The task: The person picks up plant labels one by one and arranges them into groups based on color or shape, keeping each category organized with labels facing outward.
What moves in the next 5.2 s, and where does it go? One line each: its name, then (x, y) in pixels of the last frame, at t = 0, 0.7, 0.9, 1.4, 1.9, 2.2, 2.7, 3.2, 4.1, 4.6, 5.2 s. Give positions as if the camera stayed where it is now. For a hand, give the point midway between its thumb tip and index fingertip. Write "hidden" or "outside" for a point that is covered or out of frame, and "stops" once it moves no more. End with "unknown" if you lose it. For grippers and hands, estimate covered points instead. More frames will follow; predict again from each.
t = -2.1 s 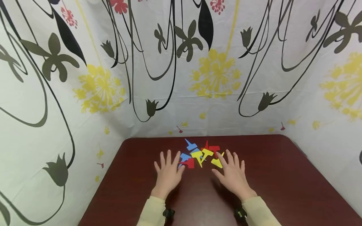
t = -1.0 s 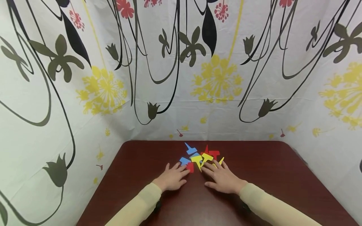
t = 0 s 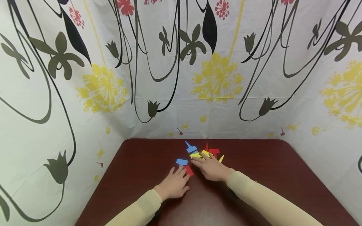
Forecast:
red plant label: (188, 171) (187, 172) (185, 172) (178, 172) (175, 170) (170, 168) (163, 167) (161, 170) stops
blue plant label: (182, 163) (183, 160) (184, 159) (187, 156) stops
left hand: (193, 183) (191, 183) (190, 183) (182, 181) (175, 176) (171, 174) (165, 173) (163, 177) stops

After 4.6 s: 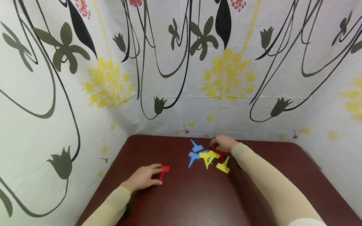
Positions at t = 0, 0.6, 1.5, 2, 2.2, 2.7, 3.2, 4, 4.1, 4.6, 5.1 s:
red plant label: (214, 148) (210, 149) (214, 143) (215, 147) (212, 148) (201, 155) (190, 163) (193, 165) (193, 165) (193, 166) (194, 169)
right hand: (216, 148) (219, 150) (223, 144) (218, 144) (215, 147) (206, 155) (196, 166) (199, 160) (199, 160) (200, 164) (201, 168)

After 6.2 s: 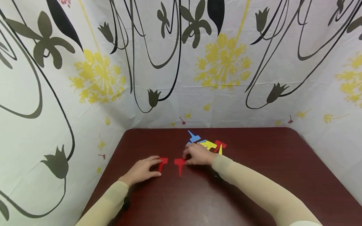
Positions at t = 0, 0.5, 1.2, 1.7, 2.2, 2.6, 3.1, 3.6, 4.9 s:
right hand: (187, 162) (184, 161) (182, 161) (182, 157) (196, 149) (215, 144) (223, 146) (228, 148) (226, 147)

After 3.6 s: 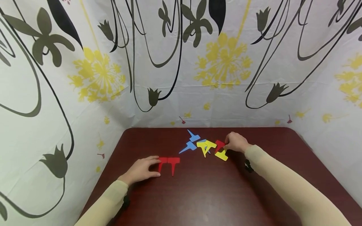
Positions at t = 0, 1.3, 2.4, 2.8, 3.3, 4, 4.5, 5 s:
red plant label: (219, 145) (217, 144) (216, 143) (212, 148) (211, 148) (205, 155) stops
right hand: (227, 147) (226, 147) (224, 147) (221, 146) (220, 153) (218, 151) (210, 156) (211, 155)

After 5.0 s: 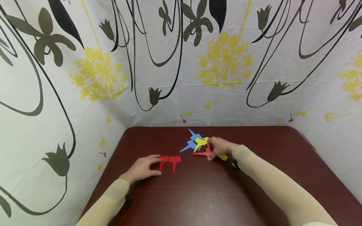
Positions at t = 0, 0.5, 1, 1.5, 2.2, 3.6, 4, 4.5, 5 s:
red plant label: (206, 153) (206, 153) (206, 158) (205, 158) (199, 160) (187, 160) stops
right hand: (212, 154) (210, 152) (213, 154) (211, 158) (205, 159) (194, 160) (193, 160) (194, 156) (198, 145)

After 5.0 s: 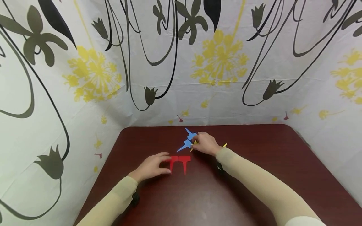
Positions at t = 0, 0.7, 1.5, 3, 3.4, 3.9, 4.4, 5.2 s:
blue plant label: (187, 144) (187, 144) (187, 144) (195, 145) (196, 148) (196, 151) (196, 155) (196, 159)
yellow plant label: (195, 143) (201, 141) hidden hidden hidden (206, 137) stops
right hand: (195, 145) (202, 144) (196, 143) (201, 143) (203, 147) (203, 150) (203, 153) (202, 155)

